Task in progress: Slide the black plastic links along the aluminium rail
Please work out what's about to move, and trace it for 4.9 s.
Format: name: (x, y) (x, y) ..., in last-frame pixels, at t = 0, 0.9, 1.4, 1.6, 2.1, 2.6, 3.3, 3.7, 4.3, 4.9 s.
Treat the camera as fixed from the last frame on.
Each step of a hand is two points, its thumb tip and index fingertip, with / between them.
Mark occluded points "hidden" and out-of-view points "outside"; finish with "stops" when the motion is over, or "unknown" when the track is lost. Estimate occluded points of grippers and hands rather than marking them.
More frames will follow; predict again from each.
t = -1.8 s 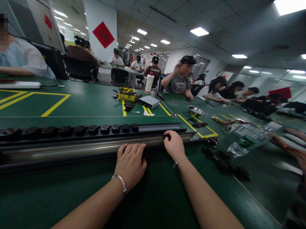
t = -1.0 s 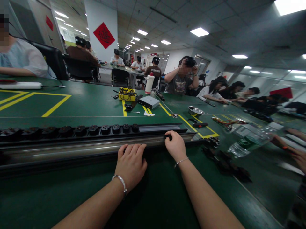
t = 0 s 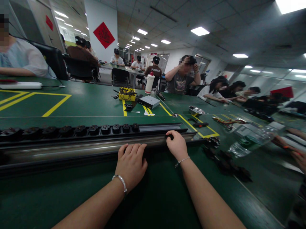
black plastic link: (171, 137) (172, 136) (174, 136) (174, 136) (174, 136) (175, 136) (175, 135) (176, 135) (178, 134) (179, 134)
right hand: (170, 138)/(166, 136) (171, 138)/(167, 136) (173, 138)/(169, 135) (173, 138)/(170, 135) (174, 137)/(170, 136) (174, 138)/(171, 136) (174, 137)/(172, 133) (174, 137)/(174, 131) (177, 137)/(175, 132) (178, 136)/(177, 131)

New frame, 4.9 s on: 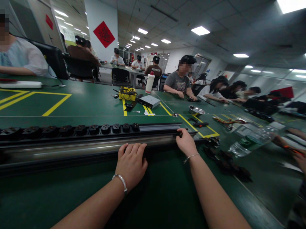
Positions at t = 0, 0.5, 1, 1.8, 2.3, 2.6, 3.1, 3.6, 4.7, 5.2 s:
black plastic link: (179, 134) (183, 136) (183, 136) (184, 136) (185, 135) (185, 135) (186, 135) (187, 135) (188, 135) (189, 135)
right hand: (178, 136)/(177, 131) (178, 136)/(181, 132) (178, 136)/(180, 132) (180, 136)/(181, 132) (181, 136)/(182, 131) (182, 136)/(182, 131) (183, 136)/(183, 131) (183, 136)/(185, 130) (185, 136)/(186, 130) (186, 136)/(187, 130)

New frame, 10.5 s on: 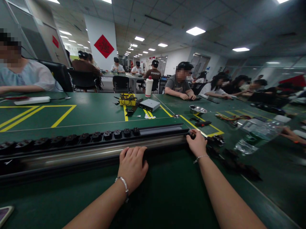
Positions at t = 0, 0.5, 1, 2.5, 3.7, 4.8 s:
black plastic link: (192, 135) (193, 134) (194, 135) (196, 135) (197, 134) (200, 135)
right hand: (188, 136)/(191, 130) (189, 135)/(191, 131) (189, 135)/(192, 132) (190, 135)/(193, 132) (192, 134)/(195, 133) (194, 135)/(197, 132)

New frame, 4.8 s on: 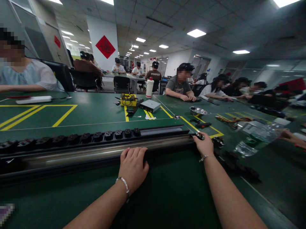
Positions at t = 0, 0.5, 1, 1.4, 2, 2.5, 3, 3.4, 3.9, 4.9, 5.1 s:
black plastic link: (200, 136) (201, 136) (203, 137) (203, 136) (204, 137) (205, 137) (205, 137) (205, 137) (206, 138) (210, 138) (210, 138)
right hand: (194, 136)/(198, 133) (195, 136)/(198, 134) (197, 136)/(201, 134) (197, 137)/(201, 135) (198, 137)/(202, 135) (199, 137)/(203, 135) (200, 137)/(204, 135) (200, 136)/(204, 135) (201, 137)/(204, 135) (204, 137)/(208, 136) (204, 137)/(209, 135)

